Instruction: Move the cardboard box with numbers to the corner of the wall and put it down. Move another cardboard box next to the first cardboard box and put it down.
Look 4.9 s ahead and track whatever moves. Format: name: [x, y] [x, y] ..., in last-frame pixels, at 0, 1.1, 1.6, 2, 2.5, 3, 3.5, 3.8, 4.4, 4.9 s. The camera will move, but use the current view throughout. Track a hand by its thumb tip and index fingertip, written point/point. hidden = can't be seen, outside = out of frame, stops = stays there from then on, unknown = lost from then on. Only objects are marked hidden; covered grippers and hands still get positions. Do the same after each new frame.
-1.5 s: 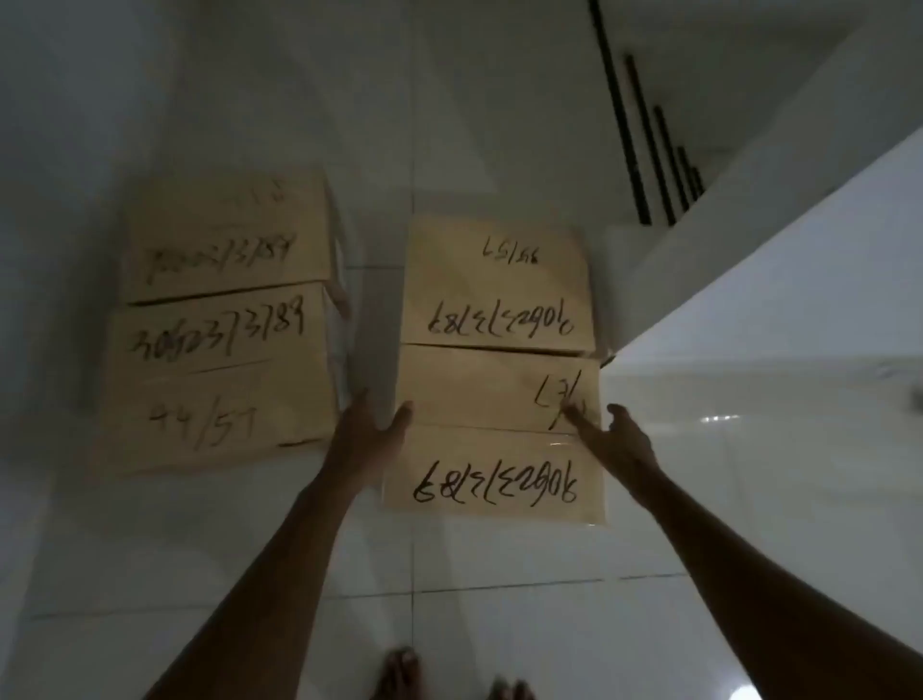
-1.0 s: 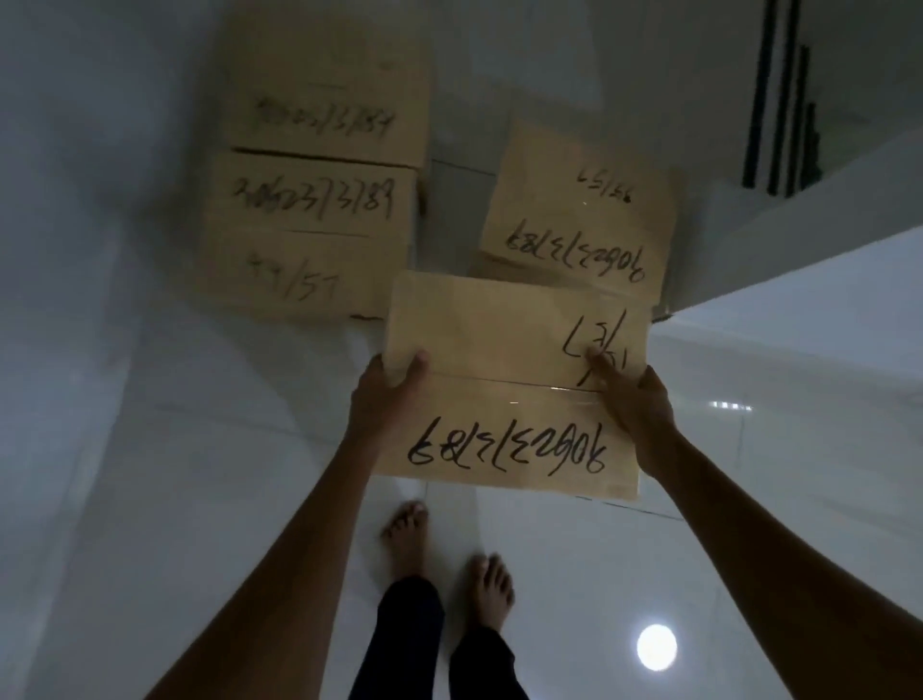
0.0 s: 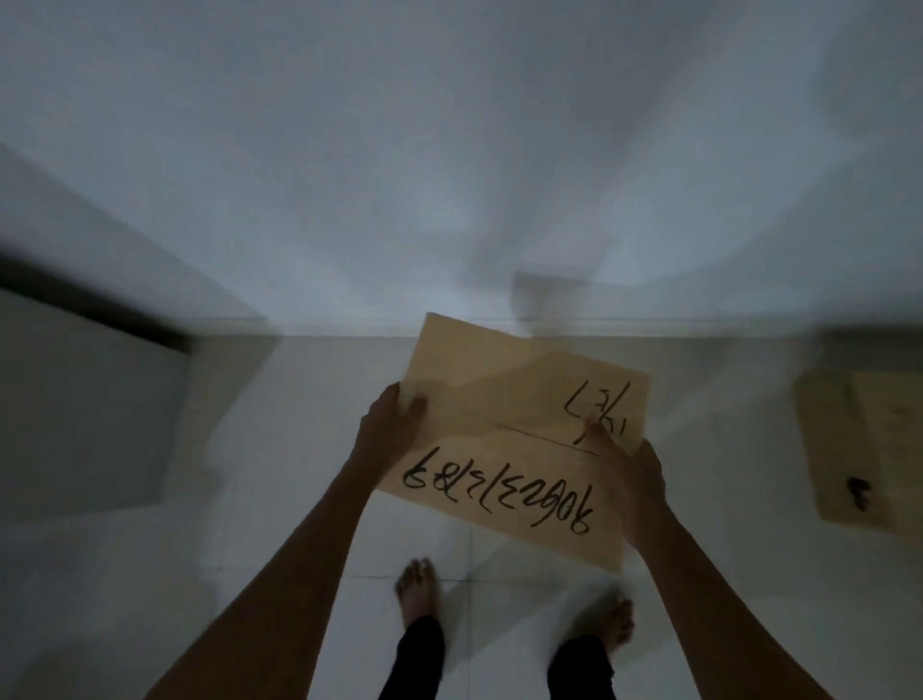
cardboard box marked 15/57: [515, 436] [301, 401] [279, 379] [258, 373] [205, 368] stops
cardboard box marked 44/57: [862, 447] [862, 447] [862, 447] [862, 447] [862, 447] [862, 447] [862, 447] [862, 447] [844, 440] [700, 389]
left hand: [421, 391]/[407, 389] [166, 384]/[157, 391] [160, 394]/[145, 375] [175, 401]/[159, 374] [337, 363]/[338, 330] [723, 402]/[723, 357] [891, 403]/[886, 365] [918, 396]/[899, 358] [855, 393]/[837, 366] [653, 385]/[630, 358]
right hand: [591, 415]/[602, 434] [241, 366]/[272, 365] [236, 350]/[268, 351] [249, 358]/[282, 351] [434, 399]/[470, 387] [804, 487]/[851, 489] outside outside [906, 492]/[906, 518] [764, 441]/[784, 450]

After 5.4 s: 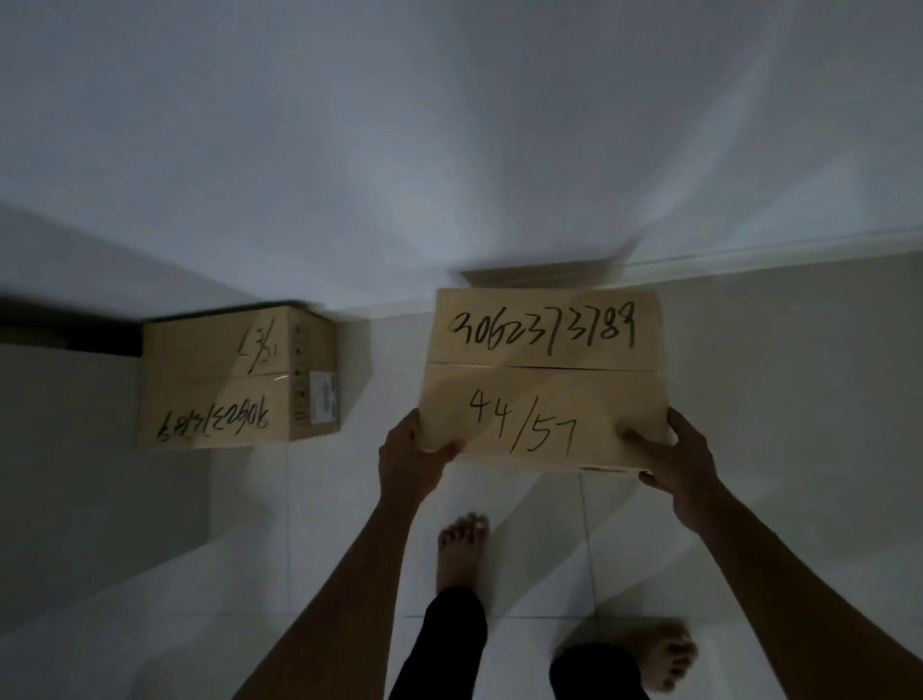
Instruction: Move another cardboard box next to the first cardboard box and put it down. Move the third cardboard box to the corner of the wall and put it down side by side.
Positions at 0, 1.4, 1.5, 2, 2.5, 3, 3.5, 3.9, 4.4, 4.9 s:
cardboard box marked 44/57: [545, 375] [288, 337] [274, 340] [220, 346] [197, 363] stops
left hand: [469, 442]/[434, 414] [84, 459]/[70, 428] [78, 458]/[61, 431] [51, 435]/[9, 449] [100, 442]/[48, 437] [678, 343]/[628, 270] unknown
right hand: [618, 423]/[647, 403] [209, 412]/[279, 365] [191, 410]/[261, 365] [153, 417]/[214, 380] [194, 381]/[268, 347] [795, 367]/[854, 347] unknown

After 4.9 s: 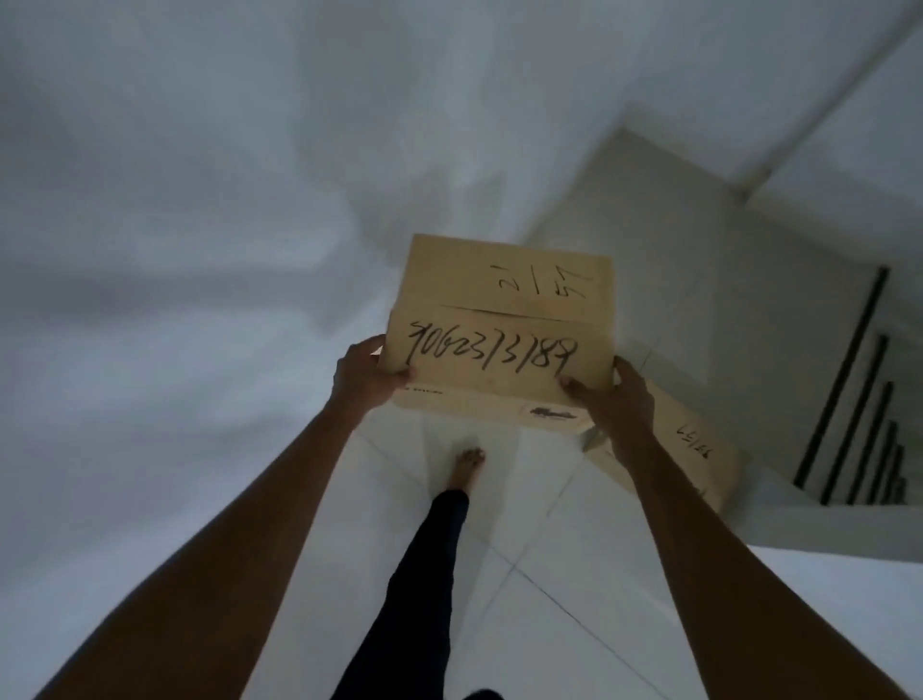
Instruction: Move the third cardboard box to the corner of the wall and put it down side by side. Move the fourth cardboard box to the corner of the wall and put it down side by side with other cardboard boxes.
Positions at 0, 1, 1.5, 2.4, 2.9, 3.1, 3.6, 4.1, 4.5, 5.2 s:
cardboard box marked 21/57: [502, 326] outside outside outside outside stops
cardboard box marked 35/57: [685, 452] [685, 452] [685, 452] [685, 452] [685, 452] [685, 452] [685, 452] [685, 452] [666, 451] [566, 460]
left hand: [421, 372]/[397, 343] outside outside outside outside outside/[155, 699] [525, 547]/[510, 507] [611, 448]/[591, 424] [623, 446]/[609, 426] [487, 571]/[464, 522]
right hand: [559, 375]/[603, 360] outside outside outside outside/[213, 675] [296, 654]/[341, 610] [622, 565]/[655, 547] [686, 486]/[714, 491] [677, 481]/[697, 496] [646, 581]/[696, 568]

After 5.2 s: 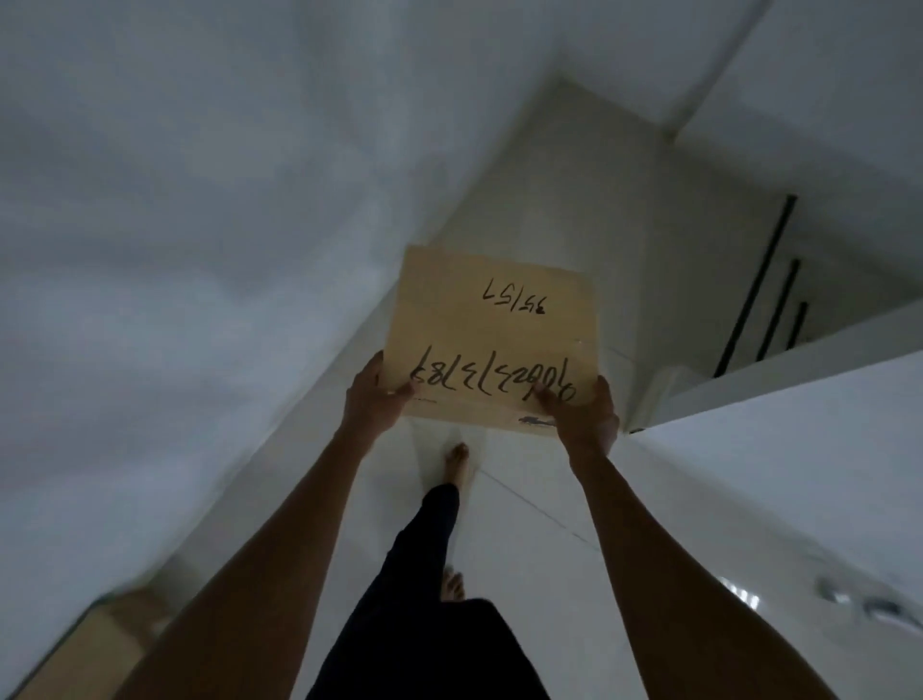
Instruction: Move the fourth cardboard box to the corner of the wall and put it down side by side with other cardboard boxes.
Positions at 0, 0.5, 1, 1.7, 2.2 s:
cardboard box marked 35/57: [495, 336] [245, 471] [80, 662] [111, 670] [96, 670]
left hand: [421, 385]/[404, 360] outside/[42, 672] outside outside outside
right hand: [536, 382]/[577, 380] [226, 576]/[296, 516] outside outside outside

